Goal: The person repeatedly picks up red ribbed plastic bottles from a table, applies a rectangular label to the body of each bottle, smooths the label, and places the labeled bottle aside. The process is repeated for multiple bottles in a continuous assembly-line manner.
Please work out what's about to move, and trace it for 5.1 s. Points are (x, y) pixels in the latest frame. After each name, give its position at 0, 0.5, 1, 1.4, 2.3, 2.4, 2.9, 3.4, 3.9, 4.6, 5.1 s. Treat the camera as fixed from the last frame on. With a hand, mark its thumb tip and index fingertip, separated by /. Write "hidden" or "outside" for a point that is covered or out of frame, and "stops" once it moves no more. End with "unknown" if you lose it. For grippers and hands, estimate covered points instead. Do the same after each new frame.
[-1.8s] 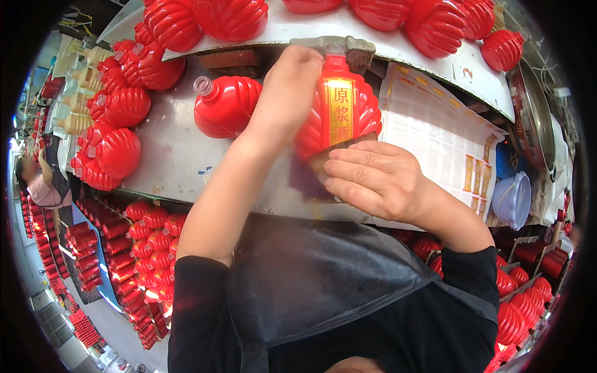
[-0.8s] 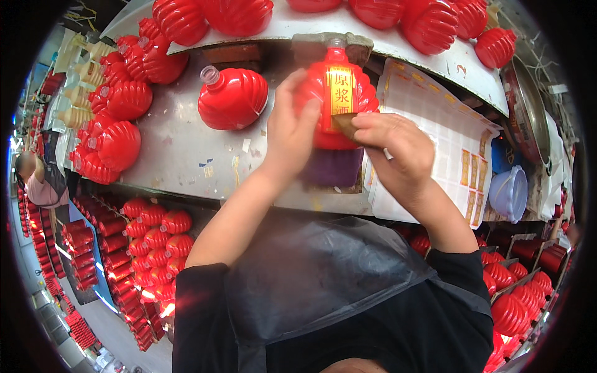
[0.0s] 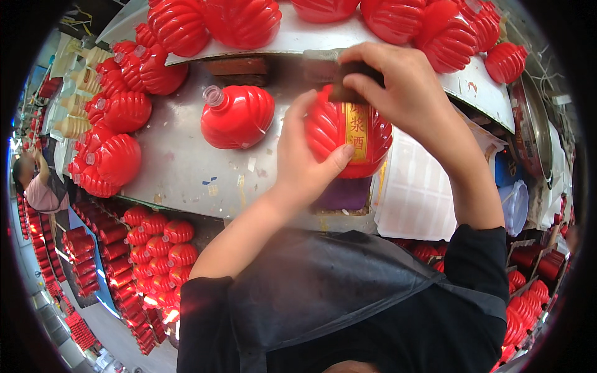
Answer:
red ribbed bottle: (349, 132) (348, 133) (348, 130) (350, 135) (363, 153) (358, 152) (186, 313) (205, 333) (197, 318) (186, 328) hidden
red ribbed bottle: (237, 117) (237, 117) (237, 117) (237, 117) (237, 117) (237, 117) (237, 117) (237, 117) (261, 90) (320, 98) hidden
flat brown scraper: (353, 81) (350, 80) (374, 75) (381, 150) (439, 120) (453, 104) (304, 36) hidden hidden hidden hidden
left hand: (352, 148)/(312, 94) (350, 136)/(306, 84) (347, 88)/(335, 79) (334, 83)/(338, 81) (397, 125)/(378, 114) (387, 147)/(375, 132) (176, 298)/(178, 304) (198, 338)/(202, 339) (194, 321)/(197, 323) (151, 286)/(145, 285) (106, 139)/(102, 137)
right hand: (356, 80)/(346, 60) (352, 77)/(347, 55) (376, 76)/(376, 58) (376, 146)/(375, 132) (435, 113)/(441, 91) (464, 98)/(473, 78) (305, 7)/(283, 3) (255, 31)/(264, 19) (292, 17)/(302, 16) (395, 52)/(394, 56) unknown

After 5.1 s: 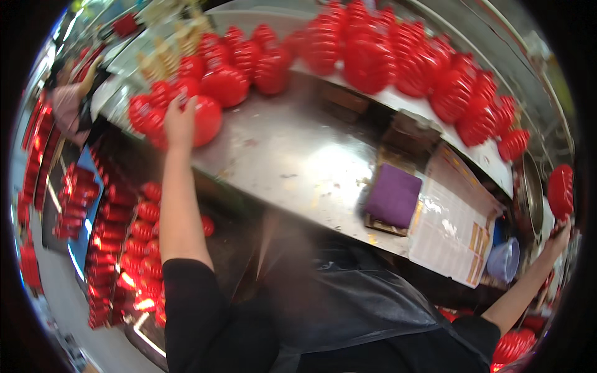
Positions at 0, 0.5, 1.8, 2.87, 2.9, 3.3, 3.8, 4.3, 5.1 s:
red ribbed bottle: (561, 191) (532, 220) (544, 177) (394, 163) (399, 163) (398, 160) (400, 160) (405, 164) (410, 169)
red ribbed bottle: (199, 120) (268, 127) (325, 123) stops
flat brown scraper: hidden hidden (553, 222) (412, 227) (415, 228) (449, 292) (457, 267) (465, 225) (434, 206)
gold rectangular label: (474, 266) (474, 266) (474, 266) (474, 266) (474, 266) (472, 266) (463, 265) (456, 186) (424, 161)
left hand: (194, 96)/(185, 94) (242, 92)/(244, 96) (400, 162)/(410, 135) (404, 161)/(390, 125) (404, 162)/(389, 123) (401, 163)/(386, 127) (398, 159)/(386, 126) (406, 172)/(387, 129) (418, 165)/(403, 128)
right hand: (568, 218)/(566, 217) (541, 225)/(539, 229) (564, 193)/(561, 195) (416, 196)/(424, 176) (418, 200)/(427, 181) (467, 282)/(470, 275) (449, 282)/(452, 275) (461, 188)/(453, 190) (426, 187)/(425, 169)

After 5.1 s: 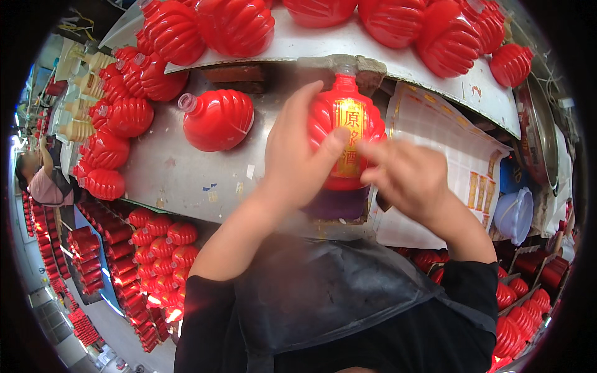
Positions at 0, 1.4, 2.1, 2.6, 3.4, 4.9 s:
flat brown scraper: (383, 199) (386, 197) (397, 193) (387, 197) (395, 182) (364, 87)
left hand: (349, 137)/(315, 85) (346, 136)/(315, 97) (317, 124)/(314, 93) (339, 141)/(323, 96) (348, 148)/(311, 91) (348, 149)/(318, 97)
right hand: (370, 168)/(361, 142) (357, 152)/(368, 100) (368, 141)/(369, 92) (358, 149)/(369, 95) (375, 122)/(361, 90) (374, 100)/(365, 84)

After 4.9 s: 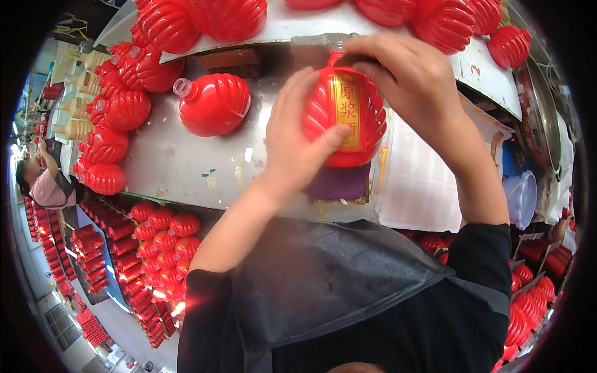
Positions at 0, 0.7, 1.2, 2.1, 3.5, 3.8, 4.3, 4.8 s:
red ribbed bottle: (343, 117) (343, 114) (341, 117) (352, 138) (346, 135) (350, 135) (340, 116) (340, 115)
flat brown scraper: (359, 63) (355, 61) (352, 59) (378, 95) (392, 159) (402, 136) (345, 143) (351, 167)
gold rectangular label: (347, 112) (346, 110) (347, 115) (353, 142) (347, 144) (349, 143) (343, 106) (346, 106)
left hand: (346, 126)/(313, 75) (311, 98)/(306, 69) (343, 82)/(326, 64) (355, 110)/(331, 76) (332, 92)/(327, 61) (346, 91)/(328, 61) (314, 57)/(320, 59) (298, 82)/(307, 65)
right hand: (370, 76)/(360, 61) (353, 184)/(342, 175) (357, 54)/(353, 33) (386, 97)/(394, 71) (354, 107)/(353, 94) (374, 70)/(368, 91) (362, 158)/(356, 157) (361, 183)/(352, 177)

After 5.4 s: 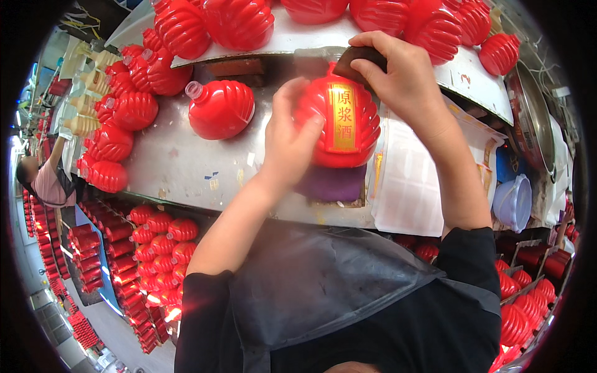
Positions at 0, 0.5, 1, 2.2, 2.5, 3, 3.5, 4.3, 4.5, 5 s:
red ribbed bottle: (338, 119) (340, 122) (347, 140) (215, 242) (216, 234) stops
red ribbed bottle: (221, 109) (221, 109) (221, 109) (221, 109) (223, 112) (444, 74) (549, 132) (537, 130) (553, 131) (361, 154)
red ribbed bottle: (182, 30) (182, 30) (182, 30) (182, 30) (182, 30) (182, 30) (186, 27) (220, 110) (230, 116) (230, 116)
flat brown scraper: (357, 62) (360, 73) (400, 91) hidden hidden hidden hidden hidden (556, 170) (424, 180)
gold rectangular label: (343, 117) (346, 121) (365, 140) hidden hidden hidden hidden hidden hidden hidden
left hand: (318, 116)/(299, 80) (339, 99)/(316, 58) (360, 84)/(355, 72) (210, 240)/(212, 244) (213, 234)/(216, 238) (153, 210)/(151, 207) (180, 8)/(160, 5) (194, 84)/(189, 79) (208, 92)/(201, 83) (363, 191)/(373, 133)
right hand: (353, 60)/(352, 41) (361, 67)/(360, 51) (412, 94)/(410, 79) (232, 72)/(226, 42) (212, 70)/(217, 45) (502, 58)/(492, 53) (563, 149)/(562, 155) (550, 140)/(547, 142) (568, 147)/(565, 150) (390, 110)/(398, 112)

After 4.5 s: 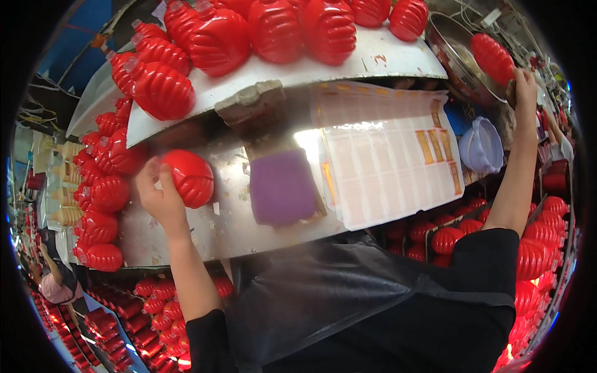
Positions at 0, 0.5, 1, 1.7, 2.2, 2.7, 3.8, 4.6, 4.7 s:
red ribbed bottle: (493, 60) (299, 173) (267, 151) (273, 148) (278, 148) stops
flat brown scraper: (511, 94) (362, 173) (419, 214) (419, 217) (383, 201) (320, 174) (330, 186) (325, 164) (325, 164)
gold rectangular label: (424, 147) (422, 151) (419, 155) (393, 189) (270, 142) (269, 147) (272, 147) stops
left hand: (162, 164)/(154, 157) (314, 204)/(295, 153) (239, 144)/(234, 123) (276, 164)/(237, 127) (256, 136)/(241, 114) (279, 157)/(234, 126) unknown
right hand: (514, 65)/(513, 70) (303, 127)/(314, 124) (425, 183)/(423, 170) (401, 187)/(394, 192) (305, 160)/(277, 149) (288, 148)/(268, 126) (282, 159)/(277, 107) (286, 139)/(267, 115) (286, 140)/(267, 116)

